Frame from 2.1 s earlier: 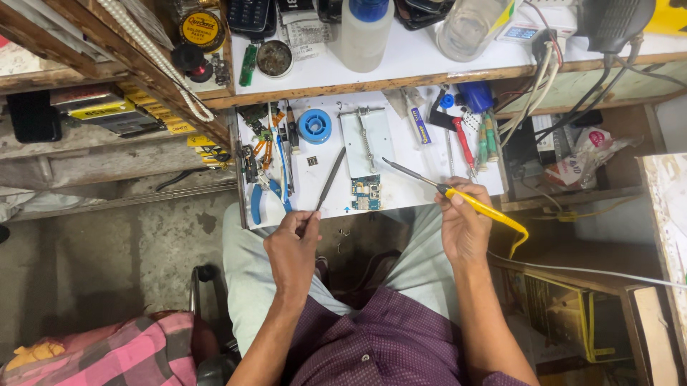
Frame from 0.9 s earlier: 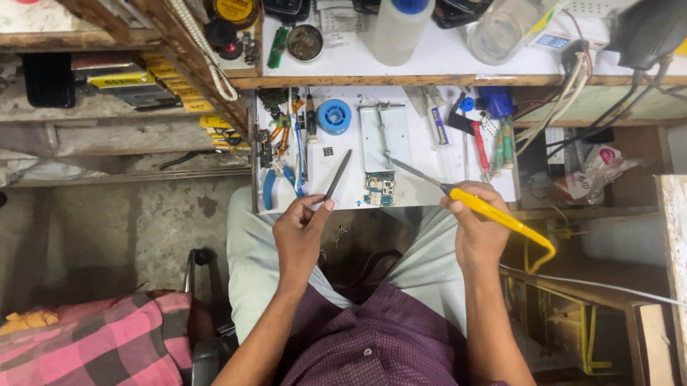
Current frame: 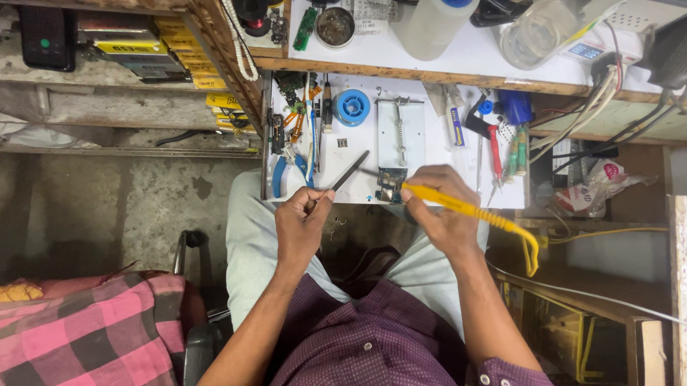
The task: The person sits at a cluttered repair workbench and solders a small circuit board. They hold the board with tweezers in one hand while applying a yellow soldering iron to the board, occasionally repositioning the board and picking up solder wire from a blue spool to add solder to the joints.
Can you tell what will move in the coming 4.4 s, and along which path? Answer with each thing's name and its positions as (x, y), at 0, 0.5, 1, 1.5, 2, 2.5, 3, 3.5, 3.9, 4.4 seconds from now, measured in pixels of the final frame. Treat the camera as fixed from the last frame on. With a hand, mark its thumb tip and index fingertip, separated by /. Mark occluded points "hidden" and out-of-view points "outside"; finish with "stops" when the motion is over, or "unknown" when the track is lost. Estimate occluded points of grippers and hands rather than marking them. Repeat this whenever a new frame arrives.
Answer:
yellow soldering iron: (432, 195) (427, 199) (433, 208) (431, 205) (421, 207) (433, 199) (428, 203) (451, 198) (428, 207) (422, 208)
right hand: (406, 192)/(411, 184) (397, 197)/(401, 187) (404, 200)/(406, 191) (401, 206)/(398, 198) (403, 201)/(400, 193) (404, 201)/(399, 193) (400, 191)/(400, 181) (425, 191)/(431, 183) (400, 200)/(404, 191) (401, 196)/(399, 190)

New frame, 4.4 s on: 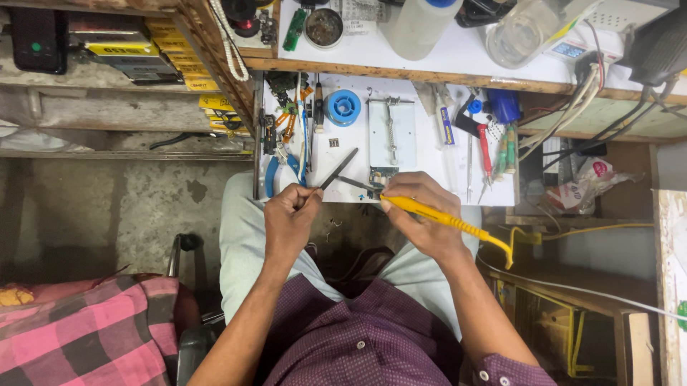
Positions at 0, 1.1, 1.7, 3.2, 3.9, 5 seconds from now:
yellow soldering iron: (414, 207) (420, 209) (427, 173) (417, 194) (423, 197) (468, 170)
left hand: (318, 192)/(320, 197) (316, 192)/(318, 198) (317, 192)/(317, 199) (317, 193)/(317, 199) (315, 193)/(315, 201) (336, 196)/(324, 201)
right hand: (394, 196)/(391, 189) (388, 207)/(385, 201) (405, 177)/(407, 168) (394, 188)/(396, 180) (387, 192)/(390, 183) (453, 166)/(463, 157)

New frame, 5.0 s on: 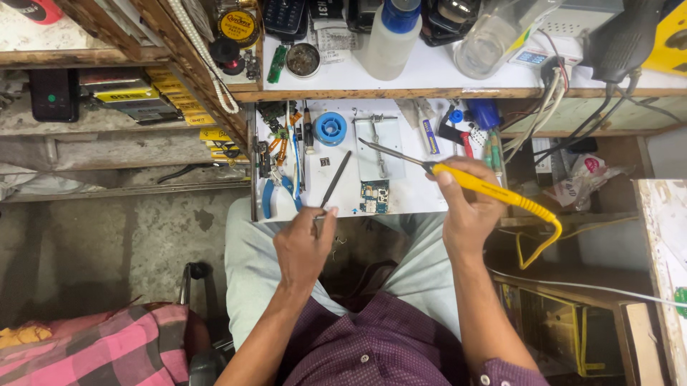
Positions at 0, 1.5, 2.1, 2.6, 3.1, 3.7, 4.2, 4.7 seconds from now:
yellow soldering iron: (457, 177) (372, 89) (429, 121) (478, 160) (494, 170) (510, 190) (506, 193) (503, 188)
left hand: (334, 213)/(324, 218) (363, 265)/(354, 262) (364, 265)/(354, 263) (363, 267)/(353, 265) (362, 268)/(352, 265) (360, 268)/(349, 267) (360, 271)/(349, 270) (356, 280)/(344, 276)
right hand: (442, 174)/(452, 165) (344, 87)/(353, 71) (410, 121)/(422, 108) (487, 159)/(482, 151) (516, 172)/(504, 167) (527, 189)/(511, 185) (523, 190)/(507, 186) (521, 190)/(508, 184)

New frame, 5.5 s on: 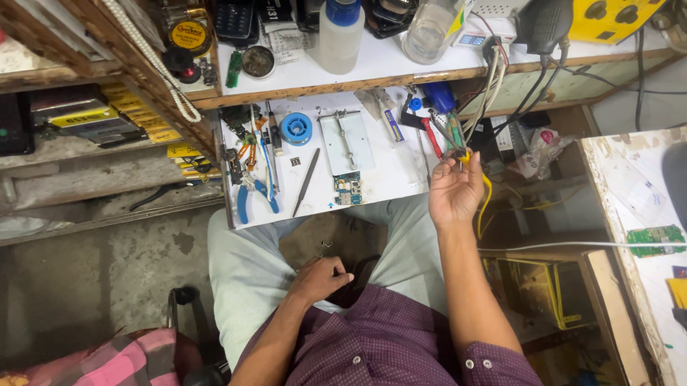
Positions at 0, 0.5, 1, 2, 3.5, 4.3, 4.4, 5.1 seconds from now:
yellow soldering iron: (465, 158) (458, 157) (454, 168) (454, 198) (406, 194) (423, 169) (420, 166) (385, 154)
blue solder wire spool: (296, 129) (296, 129) (296, 129) (325, 154) (345, 207) (298, 150) (294, 150) (287, 148)
left hand: (352, 278)/(340, 274) (314, 203)/(306, 191) (300, 151)/(283, 107) (325, 176)/(319, 134) (339, 226)/(340, 186) (303, 169)/(291, 138) (300, 168)/(286, 137) (294, 167)/(282, 134)
right hand: (480, 155)/(470, 152) (471, 154)/(462, 149) (466, 172)/(454, 160) (442, 196)/(441, 187) (385, 201)/(389, 194) (421, 170)/(417, 159) (419, 166)/(414, 155) (374, 153)/(376, 144)

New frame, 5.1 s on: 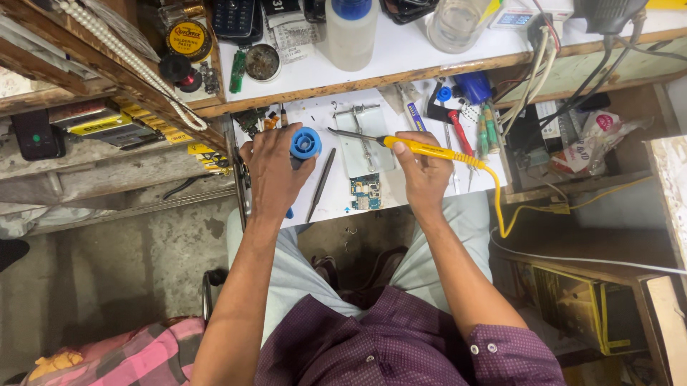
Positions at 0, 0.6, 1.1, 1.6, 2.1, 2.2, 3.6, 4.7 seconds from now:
yellow soldering iron: (410, 146) (399, 146) (398, 146) (397, 146) (396, 149) stops
right hand: (398, 145)/(400, 136) (386, 148)/(388, 137) (385, 148)/(387, 137) (383, 149)/(385, 138) stops

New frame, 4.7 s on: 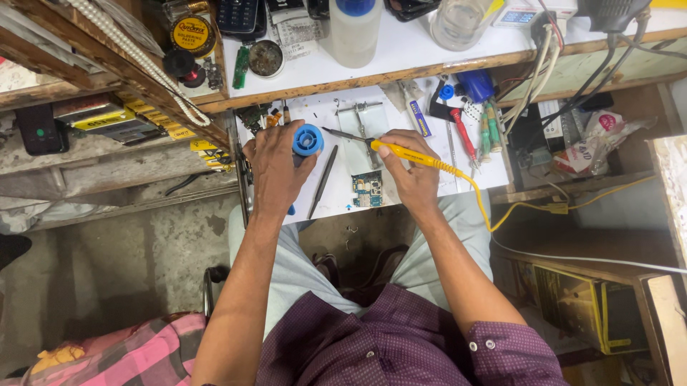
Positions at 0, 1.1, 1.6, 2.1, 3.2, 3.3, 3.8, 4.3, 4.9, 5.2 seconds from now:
yellow soldering iron: (395, 150) (397, 147) (456, 150) (499, 161) (490, 164) (490, 167) (542, 213) (525, 232) (501, 241) (501, 242)
left hand: (315, 159)/(301, 123) (315, 158)/(300, 122) (316, 155)/(303, 123) (321, 153)/(306, 121) (312, 188)/(306, 180) (327, 205)/(323, 200) (353, 232)/(348, 225) (363, 228)/(355, 215) (374, 221)/(366, 201) (375, 219)/(367, 199)
right hand: (383, 150)/(383, 140) (384, 149)/(385, 138) (463, 152)/(459, 141) (516, 158)/(499, 154) (496, 164)/(492, 156) (499, 168)/(496, 160) (525, 207)/(533, 204) (483, 222)/(500, 216) (451, 227)/(467, 220) (451, 227)/(467, 220)

